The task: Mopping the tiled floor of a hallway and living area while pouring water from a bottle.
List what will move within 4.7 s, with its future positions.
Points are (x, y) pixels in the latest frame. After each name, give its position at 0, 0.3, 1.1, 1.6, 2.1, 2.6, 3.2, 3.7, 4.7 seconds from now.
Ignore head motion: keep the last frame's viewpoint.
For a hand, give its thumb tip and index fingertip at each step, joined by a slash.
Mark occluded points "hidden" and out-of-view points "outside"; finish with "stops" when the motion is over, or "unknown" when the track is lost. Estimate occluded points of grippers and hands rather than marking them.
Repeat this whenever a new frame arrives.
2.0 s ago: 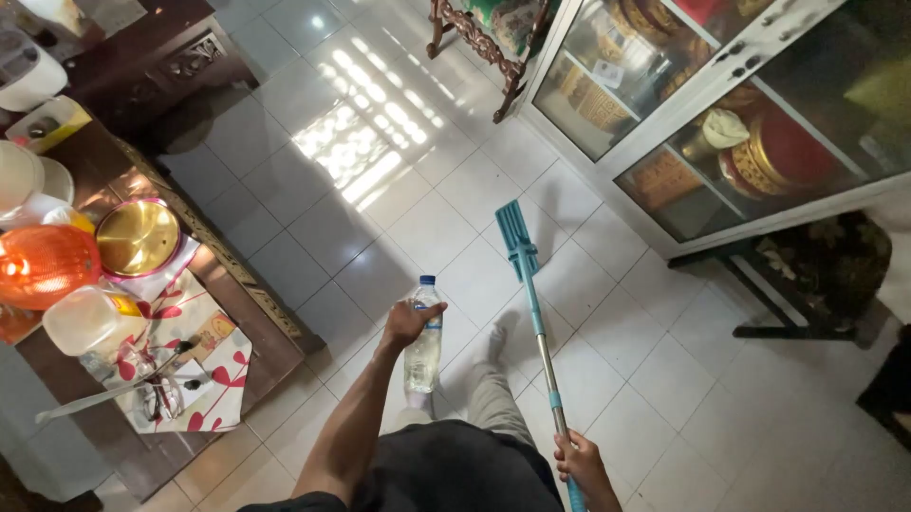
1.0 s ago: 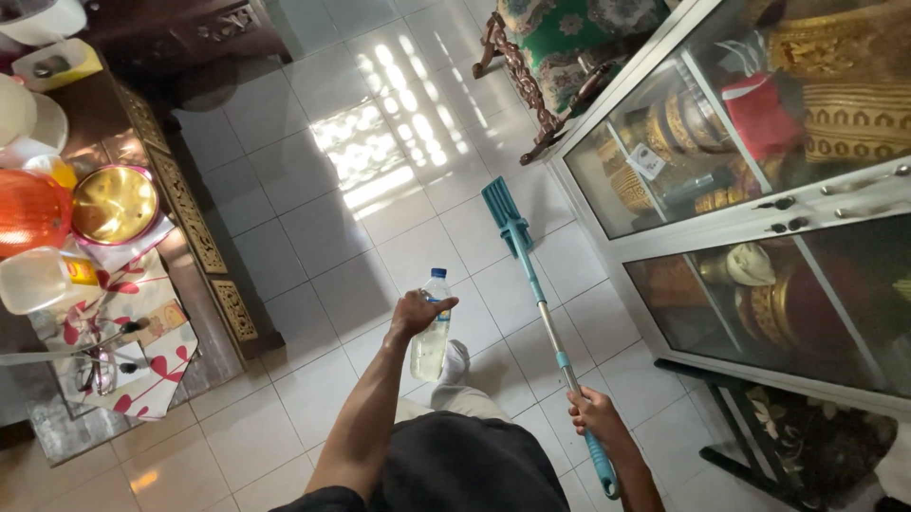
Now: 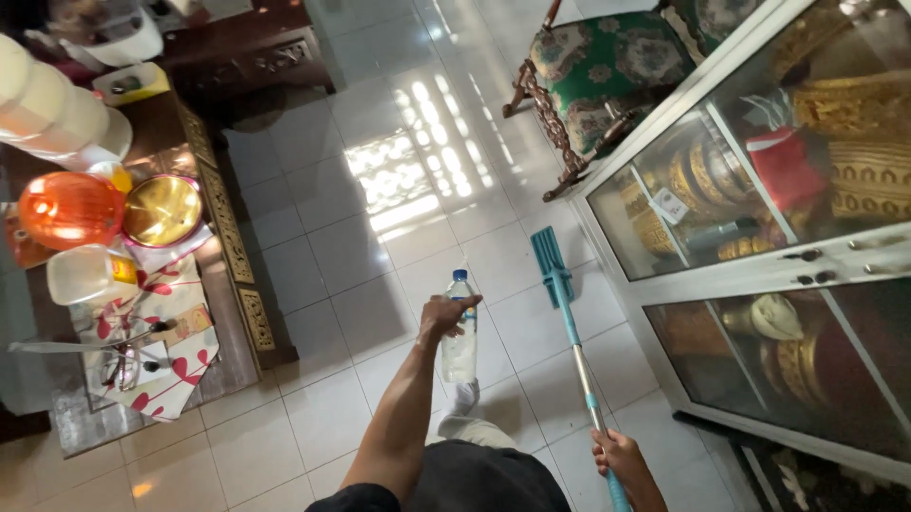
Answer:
teal flat mop with metal handle: (575, 341) (569, 331) (469, 272) (490, 304) (483, 286) (550, 301) (602, 383) (593, 348) (587, 415)
clear plastic bottle with blue cap: (458, 329) (463, 334) (418, 357) (415, 365) (401, 392) (423, 382) (447, 357) (523, 272) (433, 367)
left hand: (482, 296)/(462, 312) (486, 299)/(461, 311) (443, 351)/(415, 338) (439, 360)/(409, 346) (427, 386)/(398, 373) (450, 377)/(420, 362) (464, 355)/(447, 341) (532, 268)/(518, 235) (453, 369)/(442, 353)
right hand: (592, 430)/(591, 437) (593, 418)/(595, 426) (508, 327)/(506, 332) (525, 391)/(527, 391) (534, 360)/(535, 361) (627, 353)/(618, 342) (635, 488)/(637, 480) (610, 433)/(612, 427) outside

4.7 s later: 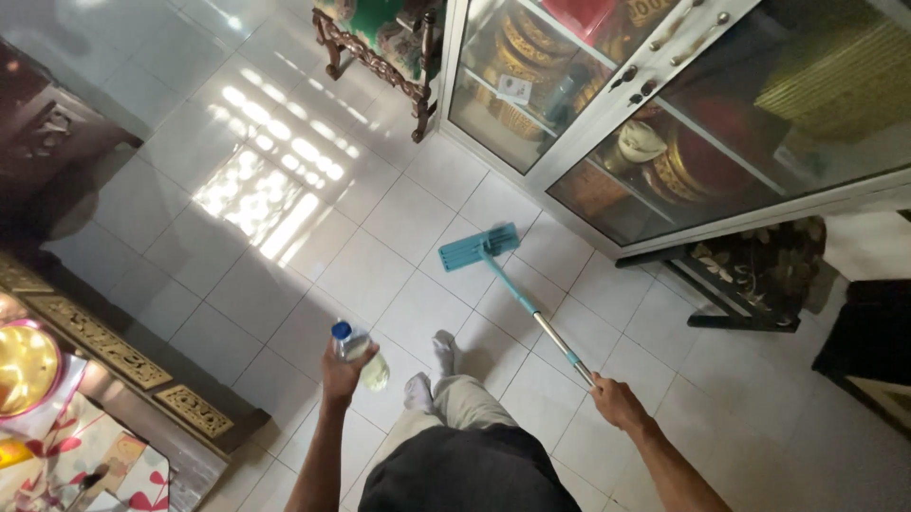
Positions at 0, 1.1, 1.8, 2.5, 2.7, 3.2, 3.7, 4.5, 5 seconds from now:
teal flat mop with metal handle: (531, 310) (626, 310) (558, 283) (649, 377) (698, 438) (707, 449) (597, 388) (424, 370) (377, 337)
clear plastic bottle with blue cap: (360, 354) (505, 370) (453, 442) (516, 429) (581, 436) (605, 474) (511, 489) outside (382, 476)
left hand: (379, 345)/(363, 337) (527, 368)/(501, 358) (475, 438)/(446, 423) (539, 436)/(510, 411) (605, 448)/(578, 417) (635, 487)/(595, 441) (542, 482)/(501, 464) (409, 497)/(374, 496) (400, 460)/(371, 463)
right hand: (593, 385)/(593, 377) (699, 384)/(690, 376) (580, 338)/(578, 336) (688, 461)/(678, 440) outside outside (658, 463)/(650, 458) (509, 412)/(501, 390) (449, 378)/(443, 355)

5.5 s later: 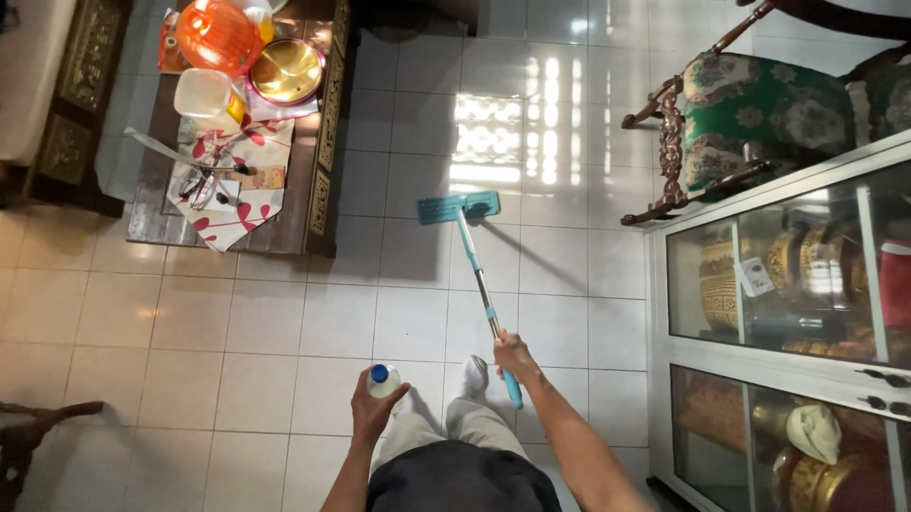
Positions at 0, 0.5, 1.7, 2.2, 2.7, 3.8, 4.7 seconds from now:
teal flat mop with metal handle: (477, 270) (442, 312) (330, 318) (347, 263) (473, 341) (385, 297) (590, 264)
clear plastic bottle with blue cap: (383, 384) (380, 366) (222, 424) (226, 441) (323, 413) (320, 405) (449, 345)
left hand: (408, 384)/(382, 369) (403, 373)/(380, 350) (240, 420)/(229, 413) (249, 435)/(231, 425) (344, 421)/(327, 398) (342, 411)/(320, 390) (473, 351)/(449, 331)
right hand: (496, 340)/(497, 348) (462, 395)/(457, 396) (334, 401)/(354, 379) (364, 316)/(360, 314) (505, 416)/(510, 404) (455, 338)/(460, 342) (683, 293)/(680, 297)

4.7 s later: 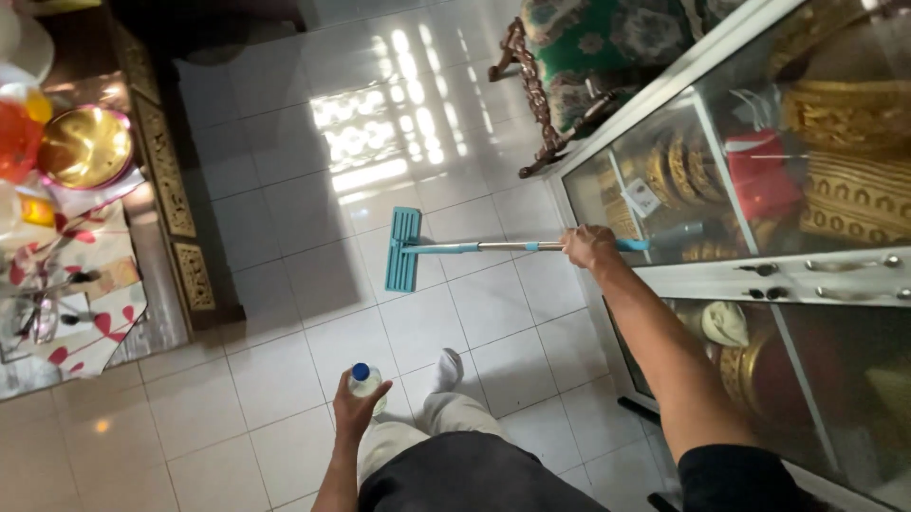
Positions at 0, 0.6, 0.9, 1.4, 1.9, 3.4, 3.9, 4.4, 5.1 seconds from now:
teal flat mop with metal handle: (481, 246) (587, 273) (578, 324) (581, 414) outside outside outside outside outside
clear plastic bottle with blue cap: (366, 385) (389, 373) (374, 388) (338, 406) (386, 440) outside outside outside outside
left hand: (390, 382)/(363, 369) (414, 378)/(390, 356) (398, 398)/(377, 371) (359, 419)/(345, 388) (403, 463)/(394, 419) outside outside outside outside
right hand: (572, 245)/(572, 248) (660, 317)/(662, 323) (620, 398)/(620, 406) (605, 508)/outside outside outside unknown

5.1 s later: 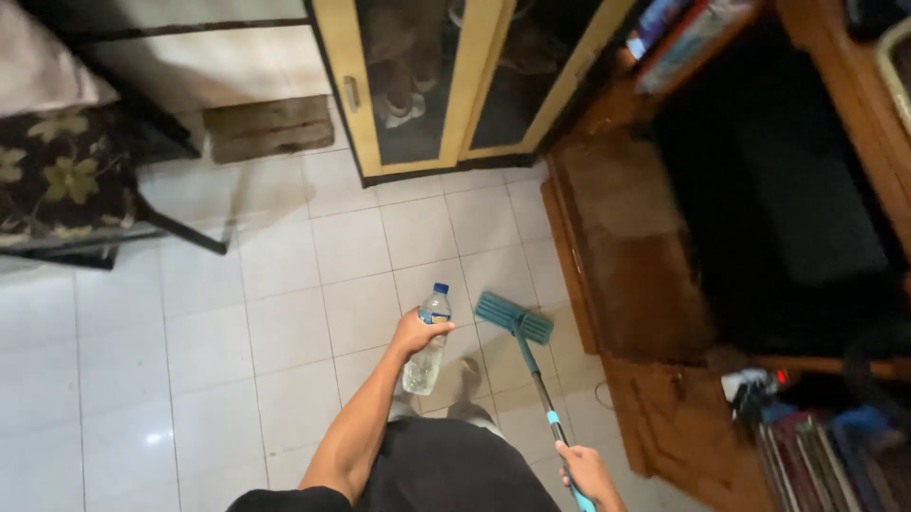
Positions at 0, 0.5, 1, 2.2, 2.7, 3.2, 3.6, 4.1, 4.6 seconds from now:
teal flat mop with metal handle: (537, 375) (551, 366) (553, 360) (470, 301) (437, 254) (457, 293) (473, 330) (461, 223) (534, 228)
clear plastic bottle with blue cap: (427, 341) (451, 339) (439, 358) (370, 374) (353, 397) (343, 387) (340, 369) (363, 378) (380, 366)
left hand: (453, 325)/(440, 322) (473, 317)/(458, 317) (461, 333)/(443, 342) (393, 360)/(362, 353) (378, 381)/(345, 375) (365, 377)/(344, 362) (362, 361)/(340, 345) (385, 371)/(360, 356) (403, 363)/(378, 346)
right hand: (558, 441)/(568, 466) (573, 421)/(577, 425) (572, 399)/(570, 404) (510, 352)/(507, 357) (456, 301)/(454, 310) (494, 354)/(494, 366) (514, 399)/(511, 383) (487, 258)/(484, 258) (548, 267)/(543, 280)

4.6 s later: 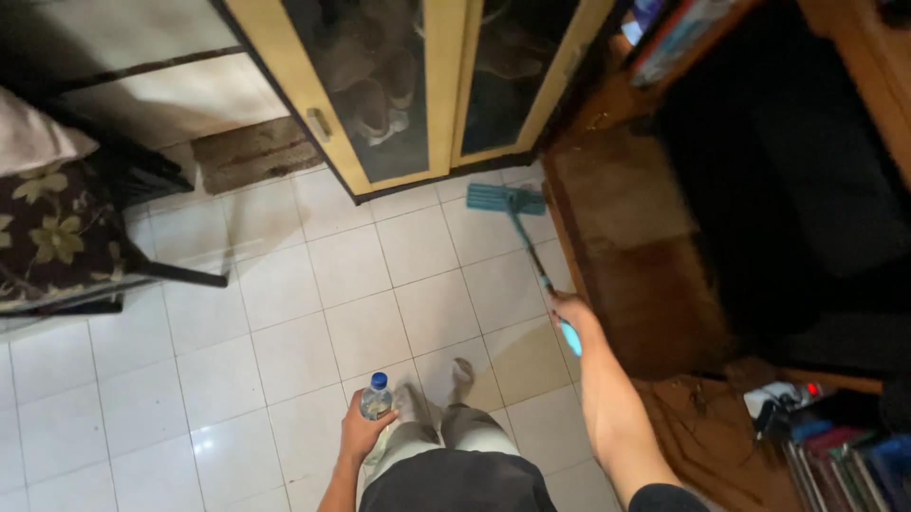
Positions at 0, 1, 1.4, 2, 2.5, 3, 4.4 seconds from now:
teal flat mop with metal handle: (530, 249) (521, 384) (494, 312) (437, 279) (265, 302) (111, 365) (153, 373)
clear plastic bottle with blue cap: (376, 414) (295, 461) (286, 488) outside (146, 497) outside (149, 463)
left hand: (398, 410)/(373, 391) (320, 459)/(303, 434) (309, 481)/(289, 458) outside/(221, 509) (161, 483)/(147, 474) outside (175, 465)/(145, 440)
right hand: (547, 290)/(543, 304) (524, 464)/(536, 447) (478, 344)/(472, 339) (413, 281)/(415, 277) (223, 338)/(231, 327) (86, 415)/(84, 412) (207, 379)/(220, 367)

